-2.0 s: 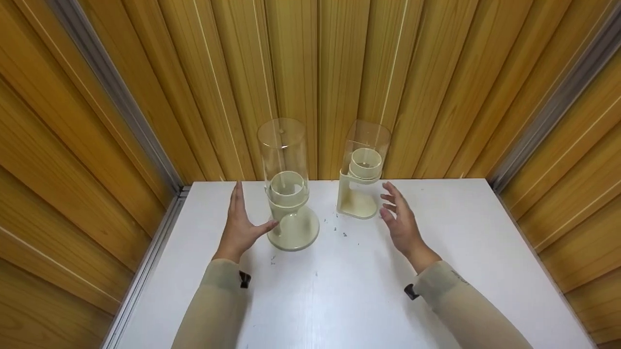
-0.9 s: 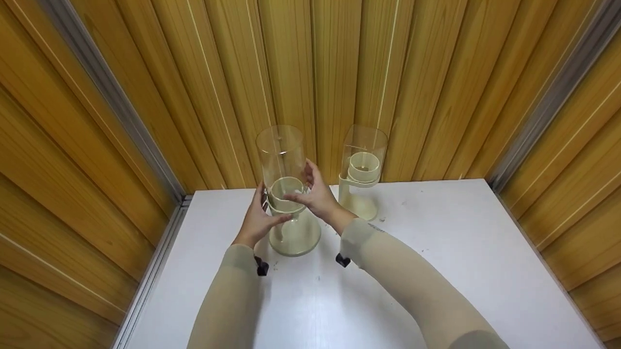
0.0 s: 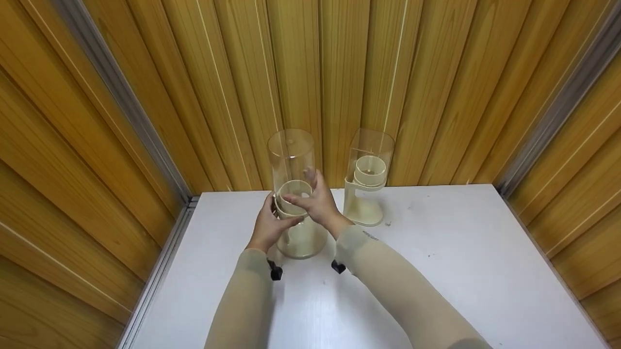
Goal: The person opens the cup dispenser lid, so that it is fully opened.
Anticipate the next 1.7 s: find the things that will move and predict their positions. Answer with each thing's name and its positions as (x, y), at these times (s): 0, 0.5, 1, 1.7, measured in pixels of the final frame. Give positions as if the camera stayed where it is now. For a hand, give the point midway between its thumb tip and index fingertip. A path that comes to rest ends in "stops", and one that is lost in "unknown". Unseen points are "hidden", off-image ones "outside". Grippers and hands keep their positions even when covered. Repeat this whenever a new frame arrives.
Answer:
clear cylindrical dispenser lid: (293, 170) (296, 175) (299, 183) (301, 197)
cream round-base dispenser stand: (297, 222) (300, 227) (303, 236) (305, 251)
left hand: (294, 206) (297, 210) (300, 220) (301, 239)
right hand: (302, 184) (304, 190) (306, 200) (310, 215)

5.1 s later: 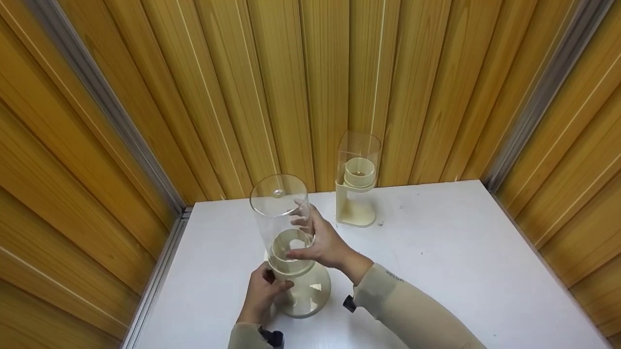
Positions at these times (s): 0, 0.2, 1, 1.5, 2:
right hand: (294, 228) (293, 227) (294, 227) (294, 230) (290, 240)

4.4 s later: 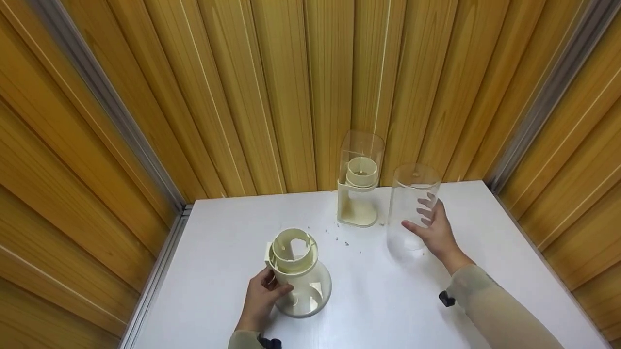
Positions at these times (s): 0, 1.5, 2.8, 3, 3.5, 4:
clear cylindrical dispenser lid: (411, 211) (459, 199) stops
left hand: (293, 276) (292, 278) (292, 274) (291, 274) (256, 246) (272, 216)
right hand: (420, 210) (466, 203) (464, 207) (468, 204) (480, 184) (460, 164)

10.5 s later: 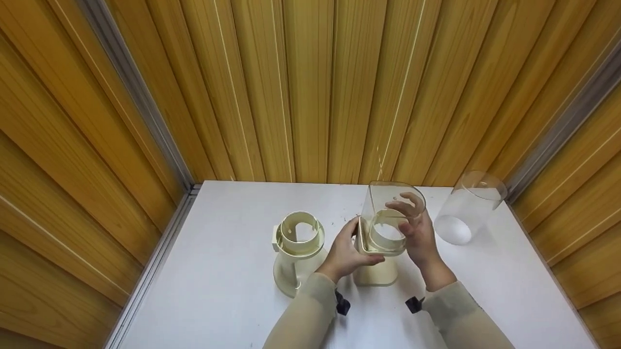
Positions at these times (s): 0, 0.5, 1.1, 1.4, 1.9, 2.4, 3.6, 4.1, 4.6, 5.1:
clear D-shaped dispenser lid: (392, 216) (392, 217) (393, 218) (392, 217) (391, 216) (391, 215) (402, 211) (416, 203) (441, 191) (449, 183)
right hand: (404, 210) (402, 209) (403, 209) (403, 209) (403, 207) (402, 205) (413, 206) (431, 200) (460, 191) (471, 185)

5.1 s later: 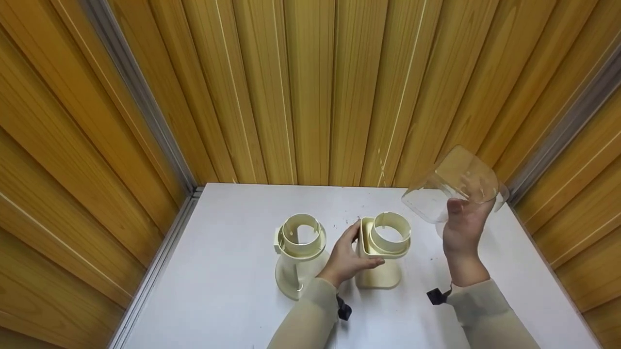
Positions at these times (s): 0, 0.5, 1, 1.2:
clear D-shaped dispenser lid: (450, 185) (446, 184) (438, 183) (432, 183)
right hand: (472, 187) (464, 185) (456, 188) (449, 187)

